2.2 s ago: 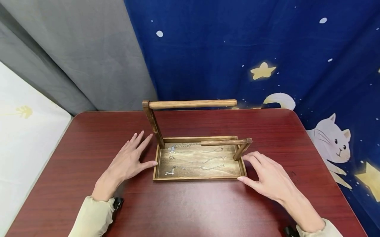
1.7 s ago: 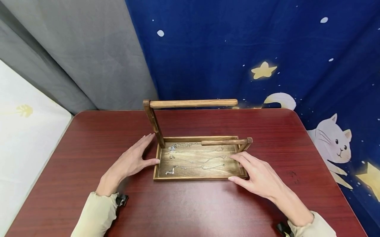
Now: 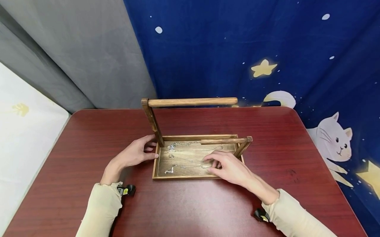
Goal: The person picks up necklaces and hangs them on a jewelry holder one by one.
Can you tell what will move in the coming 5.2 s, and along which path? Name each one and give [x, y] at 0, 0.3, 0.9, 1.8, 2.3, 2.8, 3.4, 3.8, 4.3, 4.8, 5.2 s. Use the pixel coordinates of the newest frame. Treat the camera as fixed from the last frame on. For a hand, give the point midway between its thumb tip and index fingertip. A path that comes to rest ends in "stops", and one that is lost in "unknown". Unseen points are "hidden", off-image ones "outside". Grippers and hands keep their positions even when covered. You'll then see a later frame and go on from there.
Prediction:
silver necklace with long pendant: [182, 167] [182, 167] [182, 167] [182, 167] [184, 166] [184, 167] [185, 168] [186, 169] [188, 169] [191, 166] [201, 161]
right hand: [202, 166] [200, 166] [199, 166] [197, 167] [198, 168] [196, 166] [197, 165] [196, 164] [192, 167] [192, 162] [197, 155]

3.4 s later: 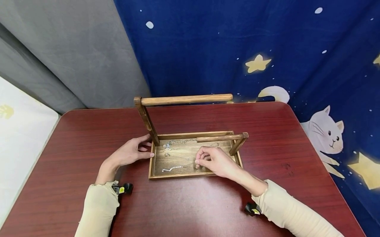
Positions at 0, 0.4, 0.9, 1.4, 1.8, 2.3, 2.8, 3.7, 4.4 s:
silver necklace with long pendant: [182, 167] [183, 168] [185, 168] [187, 165] [197, 159] [198, 156] [209, 154] [227, 149] [245, 142]
right hand: [193, 163] [192, 163] [189, 166] [189, 161] [193, 154] [198, 150] [213, 146] [235, 139] [253, 133]

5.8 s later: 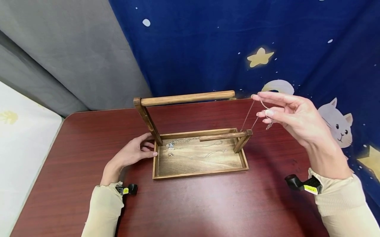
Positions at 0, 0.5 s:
silver necklace with long pendant: [252, 117] [240, 112]
right hand: [260, 104] [249, 95]

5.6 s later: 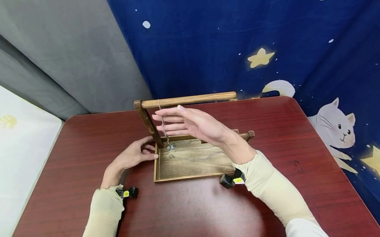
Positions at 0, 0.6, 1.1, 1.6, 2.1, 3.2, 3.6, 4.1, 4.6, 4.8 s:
right hand: [162, 110] [174, 110] [184, 109] [194, 112] [203, 117] [215, 135] [214, 147] [210, 154] [207, 159] [205, 159]

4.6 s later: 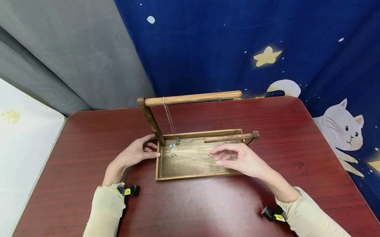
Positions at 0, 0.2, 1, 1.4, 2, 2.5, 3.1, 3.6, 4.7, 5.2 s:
right hand: [210, 159] [208, 158] [201, 155] [200, 155] [196, 157] [195, 157] [193, 159] stops

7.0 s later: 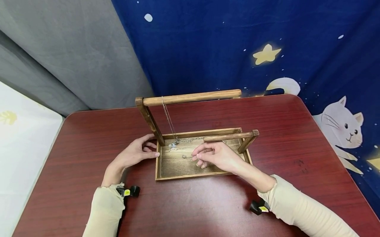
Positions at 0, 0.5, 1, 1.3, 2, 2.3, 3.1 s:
thin necklace with small round pendant: [194, 157] [193, 162] [195, 166] [197, 166] [202, 162] [205, 160] [217, 154]
right hand: [191, 157] [191, 159] [190, 162] [190, 163] [197, 157] [202, 155] [214, 147]

